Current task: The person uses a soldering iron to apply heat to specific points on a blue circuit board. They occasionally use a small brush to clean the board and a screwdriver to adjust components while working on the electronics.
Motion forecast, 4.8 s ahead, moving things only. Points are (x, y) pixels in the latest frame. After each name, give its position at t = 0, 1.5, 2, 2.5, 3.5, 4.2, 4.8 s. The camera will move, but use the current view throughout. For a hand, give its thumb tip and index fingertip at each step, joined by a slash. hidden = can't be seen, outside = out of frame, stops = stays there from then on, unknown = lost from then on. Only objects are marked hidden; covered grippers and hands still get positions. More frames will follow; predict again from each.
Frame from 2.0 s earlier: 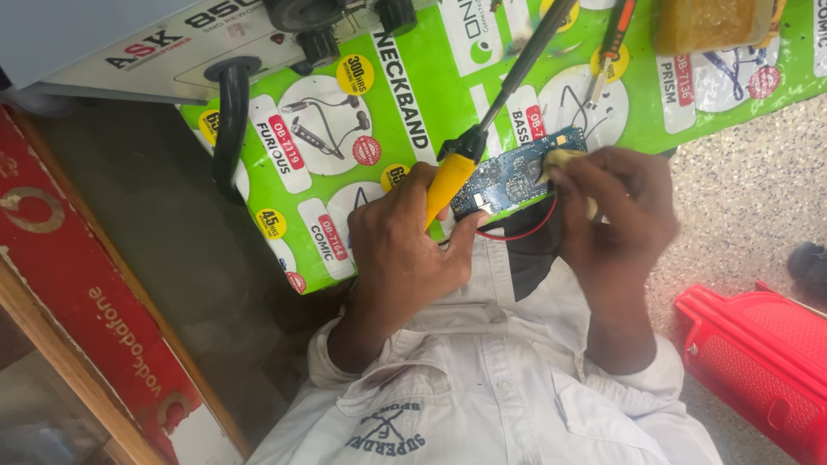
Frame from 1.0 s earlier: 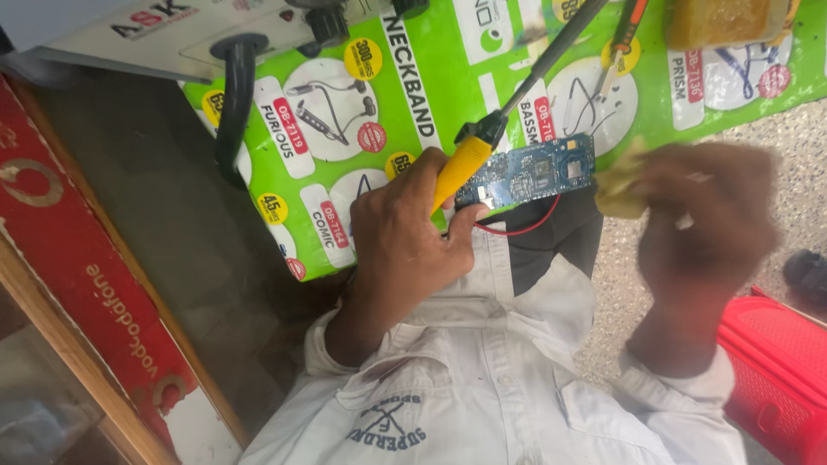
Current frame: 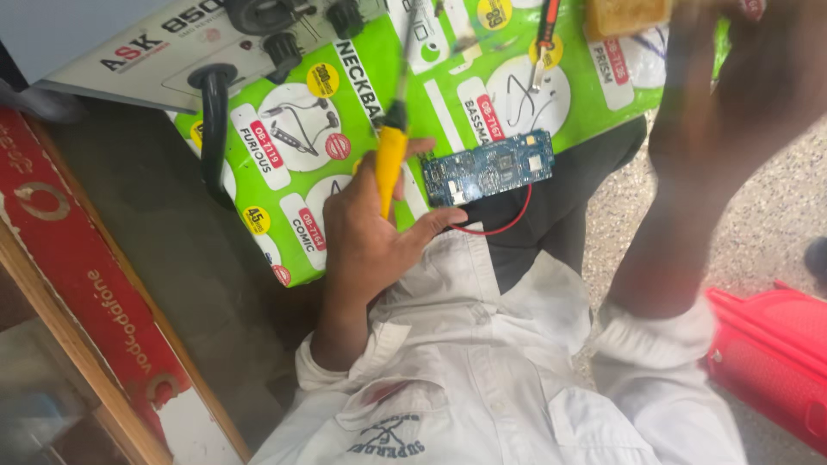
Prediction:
yellow-handled soldering iron: (394, 119) (584, 239) (584, 224) (572, 213) (684, 249) (710, 245) (629, 239)
blue circuit board: (488, 169) (488, 169) (488, 169) (488, 169) (488, 169) (487, 156) (491, 142)
left hand: (461, 215)/(414, 148) (543, 267)/(529, 252) (530, 251)/(533, 235) (526, 243)/(544, 231) (562, 297)/(583, 269) (463, 203)/(448, 164) (483, 216)/(457, 172)
right hand: outside (516, 256)/(517, 252) (535, 243)/(527, 233) (537, 250)/(530, 235) (583, 248)/(609, 264) (750, 300)/(738, 274) (670, 284)/(676, 267)

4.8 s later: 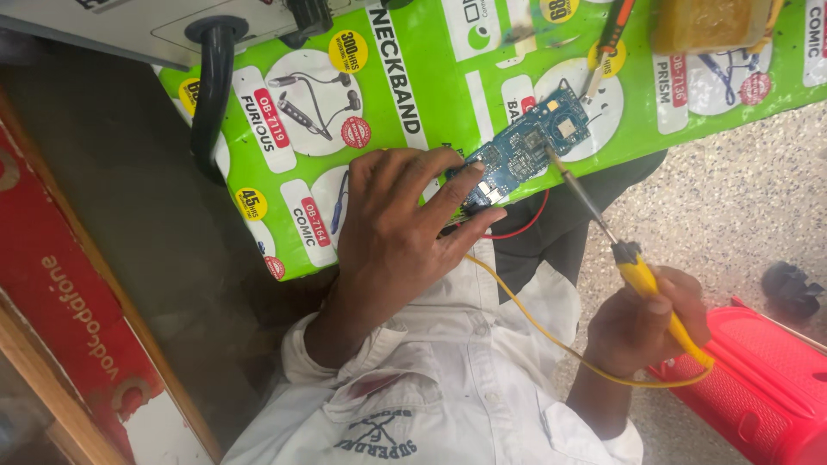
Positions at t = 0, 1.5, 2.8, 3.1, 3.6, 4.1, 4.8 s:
yellow-handled soldering iron: (627, 254) (623, 282) (619, 282) (624, 281) (619, 285) (613, 277) (616, 278)
blue circuit board: (523, 149) (522, 165) stops
left hand: (494, 220)/(475, 171) (490, 232)/(478, 191) (490, 231)/(478, 186) (491, 228)/(473, 148) (488, 230)/(471, 168) stops
right hand: (661, 306)/(667, 288) (680, 320)/(660, 322) (675, 321)/(655, 314) (673, 320)/(652, 315) (668, 318)/(645, 316) (655, 323)/(645, 316) (661, 319)/(639, 309)

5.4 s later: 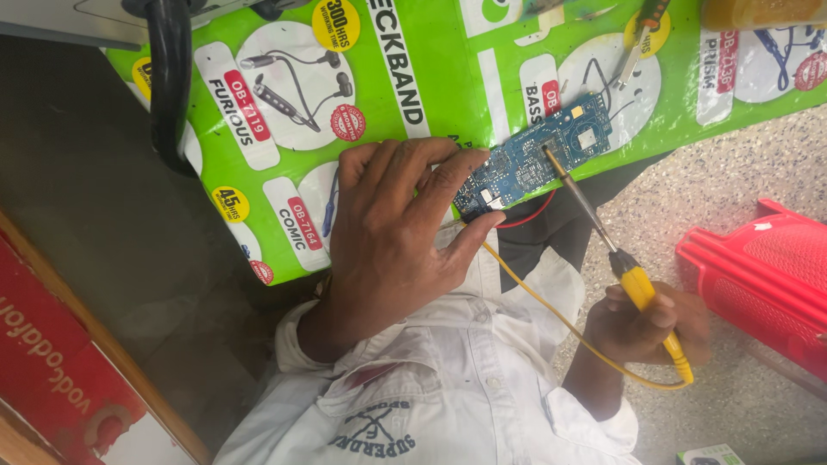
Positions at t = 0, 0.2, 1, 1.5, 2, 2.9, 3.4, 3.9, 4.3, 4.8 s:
right hand: (671, 308)/(642, 297) (674, 308)/(641, 292) (668, 304)/(648, 293) (660, 311)/(645, 296) (669, 309)/(652, 304) (663, 310)/(652, 299) (667, 307)/(652, 299) (660, 312)/(657, 300) (632, 312)/(658, 301) (618, 308)/(649, 303)

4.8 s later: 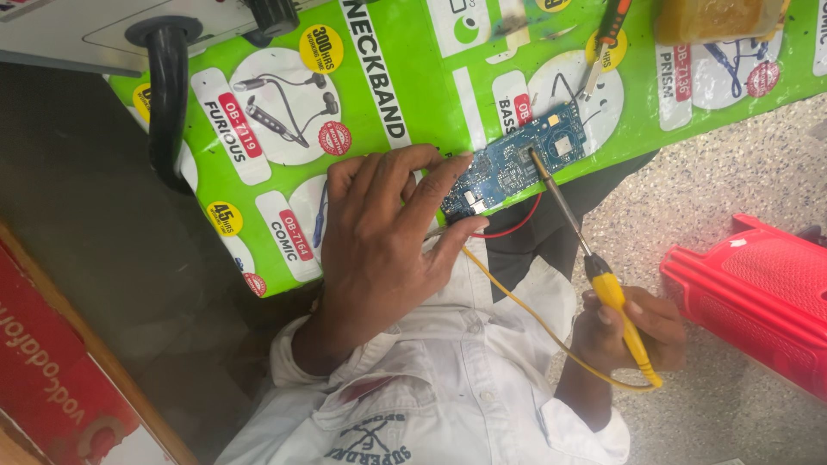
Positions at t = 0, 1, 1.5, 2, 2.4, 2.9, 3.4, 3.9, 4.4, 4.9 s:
yellow-handled soldering iron: (597, 267) (595, 272) (684, 270) (507, 207) (356, 162) (355, 123) (415, 94) (419, 77) (444, 92) (470, 92)
orange and black flat-blade tool: (612, 21) (612, 21) (612, 21) (612, 21) (612, 21) outside outside outside outside (698, 166)
left hand: (476, 225)/(464, 156) (473, 227)/(463, 166) (480, 238)/(447, 155) (524, 336)/(505, 298) (401, 209)/(403, 205) (389, 190)/(386, 188) (454, 184)/(403, 188) (471, 204)/(402, 147) (469, 196)/(403, 149) (474, 206)/(420, 157)
right hand: (610, 315)/(641, 309) (614, 314)/(637, 307) (666, 327)/(696, 327) (471, 274)/(494, 277) (667, 107)/(700, 114) (608, 53)/(569, 8) outside outside outside (726, 175)/(741, 189)

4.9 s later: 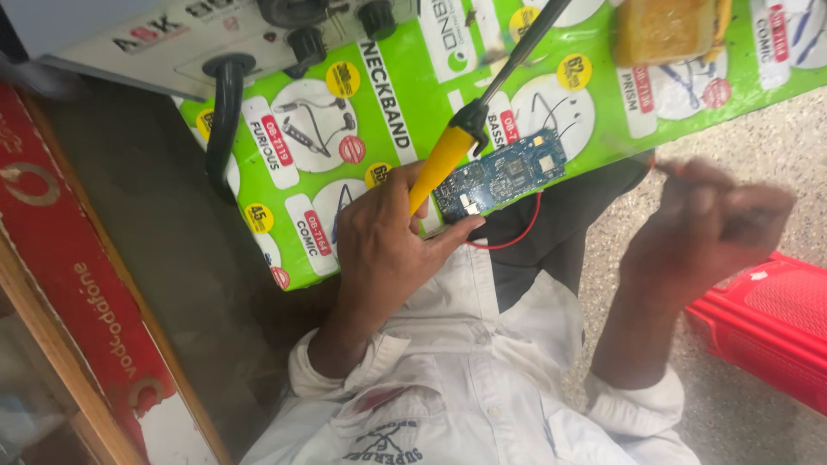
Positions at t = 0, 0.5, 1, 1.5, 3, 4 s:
yellow-handled soldering iron: (470, 119) (493, 123) (505, 131) (506, 132) (516, 131) (519, 134)
orange and black flat-blade tool: (678, 174) (592, 221) (578, 218) (590, 224) (613, 223) (554, 222)
left hand: (479, 220)/(428, 176) (486, 219)/(435, 177) (485, 223)/(434, 191) (486, 221)/(434, 191) (490, 220)/(439, 186) (490, 222)/(442, 188)
right hand: (714, 187)/(732, 200) (603, 232)/(626, 244) (584, 229)/(610, 247) (597, 236)/(628, 253) (629, 235)/(646, 246) (561, 238)/(580, 267)

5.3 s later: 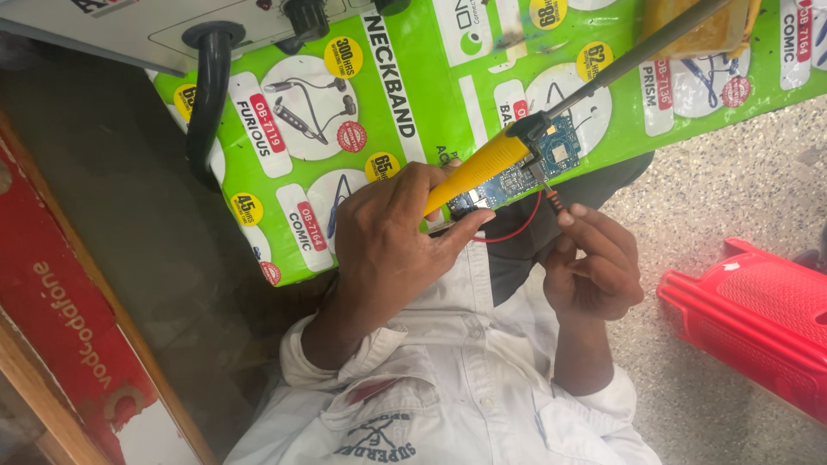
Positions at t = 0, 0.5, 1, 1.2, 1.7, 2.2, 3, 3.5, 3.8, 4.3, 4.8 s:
orange and black flat-blade tool: (563, 214) (568, 220) (568, 213) (563, 216) (727, 118) (701, 81) (606, 193) (608, 196) (628, 202) (591, 207) (591, 205)
right hand: (564, 231)/(583, 260) (570, 231)/(583, 265) (566, 227)/(584, 259) (558, 231)/(578, 260) (733, 129)/(755, 159) (701, 100)/(725, 116) (631, 200)/(642, 197) (633, 203)/(654, 199) (659, 216)/(677, 210) (614, 223)/(629, 215) (615, 221)/(628, 213)

